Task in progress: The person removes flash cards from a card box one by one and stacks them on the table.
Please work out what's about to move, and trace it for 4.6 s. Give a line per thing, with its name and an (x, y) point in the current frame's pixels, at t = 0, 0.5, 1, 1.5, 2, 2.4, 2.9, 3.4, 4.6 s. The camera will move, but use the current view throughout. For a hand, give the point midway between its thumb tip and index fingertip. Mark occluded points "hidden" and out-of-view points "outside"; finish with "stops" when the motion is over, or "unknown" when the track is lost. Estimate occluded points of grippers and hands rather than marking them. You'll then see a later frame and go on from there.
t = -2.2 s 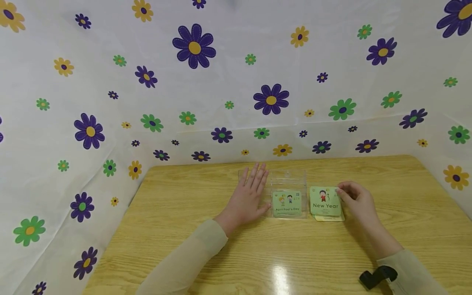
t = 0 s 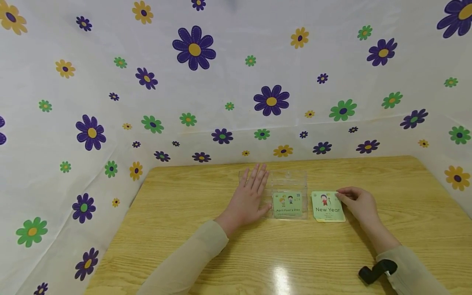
right hand: (324, 190) (325, 190) (325, 189) (325, 189) (324, 190) (323, 188) (319, 188) (314, 188) (303, 191)

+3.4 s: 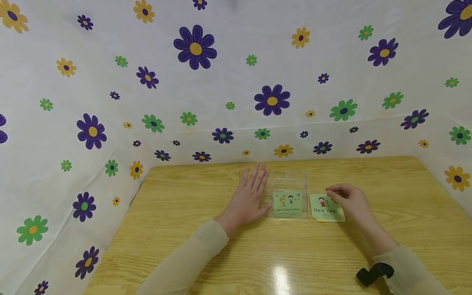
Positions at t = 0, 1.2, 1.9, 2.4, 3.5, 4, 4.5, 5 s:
right hand: (314, 189) (303, 191) (297, 190) (293, 190) stops

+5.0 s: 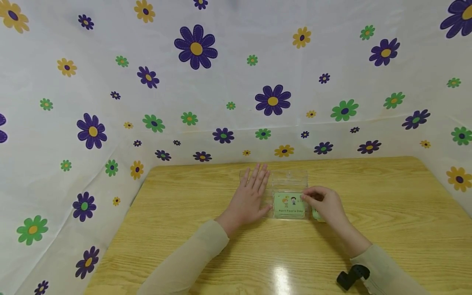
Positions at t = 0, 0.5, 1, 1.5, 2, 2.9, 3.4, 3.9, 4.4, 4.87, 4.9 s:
green April Fool's Day flash card: (290, 204) (290, 204) (291, 204) (292, 202) (293, 200) (295, 197) (299, 195) (304, 195) (308, 194) (312, 194) (312, 194)
right hand: (291, 192) (292, 191) (292, 190) (293, 188) (294, 186) (297, 183) (300, 181) (304, 180) (308, 180) (313, 180) (313, 180)

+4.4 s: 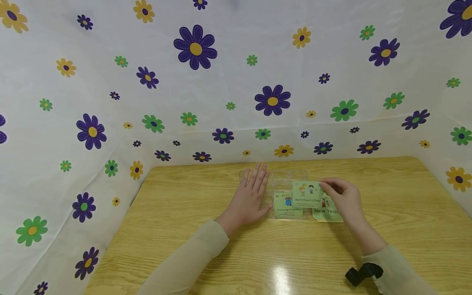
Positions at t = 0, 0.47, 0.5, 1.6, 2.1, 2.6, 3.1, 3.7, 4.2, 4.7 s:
green April Fool's Day flash card: (308, 194) (312, 195) (312, 195) (325, 198) (326, 202) (327, 206) stops
right hand: (308, 180) (312, 180) (313, 180) (324, 184) (324, 187) stops

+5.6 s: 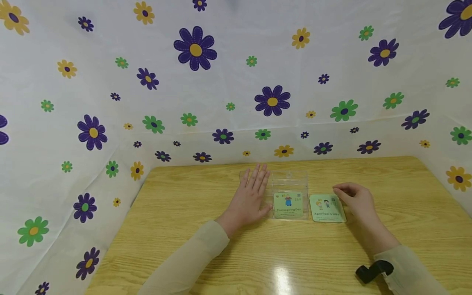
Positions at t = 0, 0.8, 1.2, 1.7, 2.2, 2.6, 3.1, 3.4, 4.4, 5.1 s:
right hand: (321, 186) (312, 185) (308, 185) (303, 187) (300, 189) (297, 191) (293, 192) stops

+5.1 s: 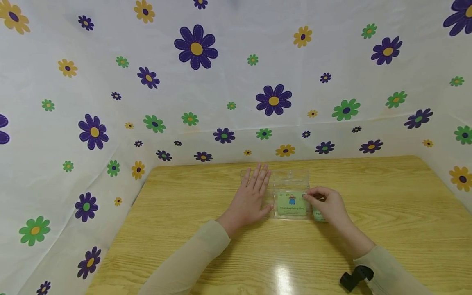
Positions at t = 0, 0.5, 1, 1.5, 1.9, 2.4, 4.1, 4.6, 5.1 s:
green Thanksgiving Day flash card: (292, 203) (293, 202) (293, 200) (296, 196) (299, 195) (307, 193) (325, 198) (327, 201) (327, 204)
right hand: (293, 193) (294, 191) (295, 190) (298, 186) (301, 184) (308, 182) (325, 185) (326, 188) (325, 190)

